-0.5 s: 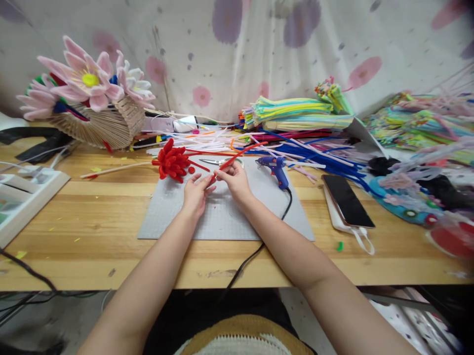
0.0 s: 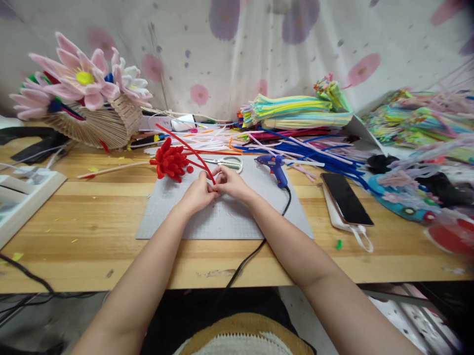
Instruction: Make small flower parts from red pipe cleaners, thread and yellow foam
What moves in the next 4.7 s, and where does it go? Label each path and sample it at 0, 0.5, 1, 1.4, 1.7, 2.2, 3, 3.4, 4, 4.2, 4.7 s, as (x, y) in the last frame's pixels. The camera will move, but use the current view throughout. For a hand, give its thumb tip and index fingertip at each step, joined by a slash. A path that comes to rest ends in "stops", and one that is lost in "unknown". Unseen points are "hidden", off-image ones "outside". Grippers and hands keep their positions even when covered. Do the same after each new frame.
red pipe cleaner with coiled end: (194, 152) (238, 161) (207, 139) (199, 140) (233, 159) (231, 145) (234, 149) (236, 159) (200, 151) (233, 162) (230, 153)
left hand: (221, 194)/(213, 180) (208, 173)/(199, 172) (217, 191)/(209, 178) (215, 191)/(208, 179) (218, 181)/(201, 171) (216, 181)/(204, 172) (217, 181)/(204, 170) (209, 175)/(197, 174) (216, 191)/(206, 177) (216, 180)/(201, 173) (212, 181)/(195, 177)
right hand: (213, 188)/(214, 175) (214, 170)/(223, 168) (211, 185)/(215, 179) (210, 186)/(211, 180) (215, 171)/(222, 168) (211, 174)/(218, 169) (210, 176)/(218, 172) (211, 173)/(217, 170) (212, 187)/(214, 184) (211, 174)/(219, 172) (210, 173)/(219, 169)

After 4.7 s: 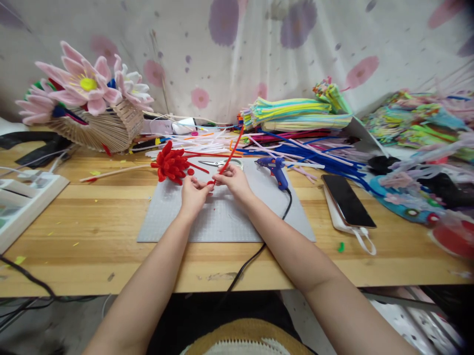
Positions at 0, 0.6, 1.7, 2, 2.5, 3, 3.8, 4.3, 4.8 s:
red pipe cleaner with coiled end: (231, 156) (200, 152) (239, 160) (233, 155) (207, 158) (236, 160) (219, 154) (223, 154) (219, 150)
left hand: (213, 183)/(196, 180) (214, 197)/(204, 186) (214, 179)/(201, 179) (211, 180)/(195, 180) (215, 199)/(205, 186) (214, 178)/(199, 175) (217, 188)/(200, 179) (180, 167)/(159, 162) unknown
right hand: (211, 176)/(219, 171) (211, 189)/(212, 184) (211, 174)/(221, 173) (211, 179)/(217, 175) (213, 194)/(214, 188) (211, 174)/(220, 174) (212, 183)/(218, 178) stops

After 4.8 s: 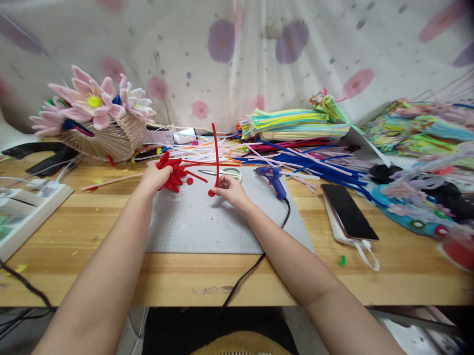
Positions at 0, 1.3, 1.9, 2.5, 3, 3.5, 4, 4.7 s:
red pipe cleaner with coiled end: (217, 161) (192, 142) (222, 159) (219, 167) (220, 168) (220, 169) (205, 167) (205, 164)
white-handled scissors: (222, 174) (222, 174) (222, 174) (222, 174) (222, 174) (222, 174) (225, 179) (215, 192)
right hand: (210, 190)/(217, 185) (168, 172)/(177, 172) (208, 183)/(220, 179) (207, 188)/(217, 185) (208, 188)/(216, 187) (218, 180)/(221, 180) (234, 187)/(234, 184) (208, 203)/(217, 195)

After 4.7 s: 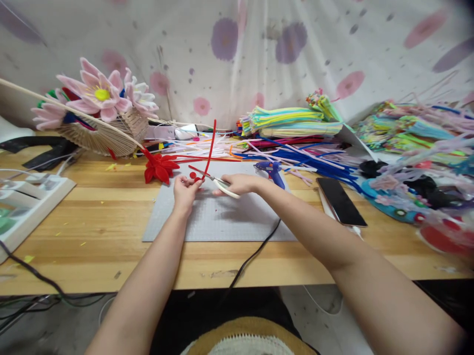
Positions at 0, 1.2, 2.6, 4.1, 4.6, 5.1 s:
red pipe cleaner with coiled end: (210, 158) (189, 178) (210, 186) (204, 183) (201, 180) (207, 182)
white-handled scissors: (220, 184) (224, 170) (234, 167) stops
left hand: (203, 180)/(185, 180) (192, 177)/(177, 179) (215, 186)/(198, 183) (205, 181)/(192, 185) (199, 180)/(190, 183) (207, 180)/(193, 183)
right hand: (214, 194)/(221, 187) (223, 174)/(231, 174) (211, 185)/(214, 182) (208, 185)/(220, 183) (231, 196)/(231, 191) (266, 178)/(270, 175)

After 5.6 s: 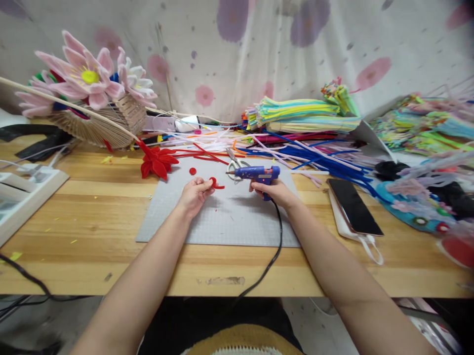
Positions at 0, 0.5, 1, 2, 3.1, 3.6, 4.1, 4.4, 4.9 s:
blue hot glue gun: (259, 175) (251, 181) (250, 181) (252, 178) (271, 167) (282, 166) stops
left hand: (213, 182)/(201, 184) (213, 182)/(201, 183) (213, 181)/(201, 183) (213, 182)/(201, 184) (213, 182)/(201, 184) (215, 181)/(200, 185) (213, 181)/(200, 186) (214, 182)/(200, 186) (222, 186)/(205, 186)
right hand: (253, 183)/(253, 188) (242, 191)/(246, 193) (241, 191)/(246, 194) (242, 189)/(245, 189) (259, 174)/(260, 180) (274, 173)/(284, 174) (226, 190)/(228, 186) (221, 180)/(224, 180) (223, 177)/(228, 174)

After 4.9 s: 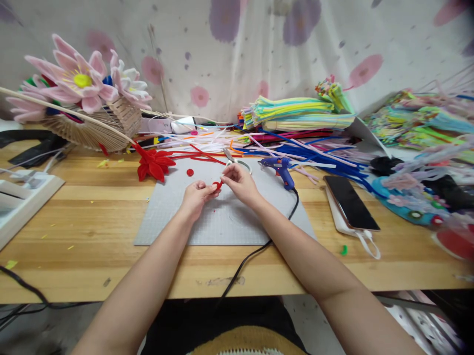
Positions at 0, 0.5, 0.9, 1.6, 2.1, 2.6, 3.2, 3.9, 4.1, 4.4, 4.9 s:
left hand: (219, 187)/(202, 188) (221, 188)/(204, 188) (221, 190)/(203, 189) (219, 193)/(207, 191) (220, 192)/(210, 191) (202, 178)/(201, 188) (208, 181)/(204, 185) (209, 185)/(208, 186) (217, 189)/(209, 184) (225, 193)/(217, 182) (221, 190)/(215, 179)
right hand: (220, 178)/(225, 174) (218, 180)/(223, 177) (217, 182)/(222, 181) (217, 189)/(219, 189) (218, 189)/(220, 187) (221, 181)/(226, 180) stops

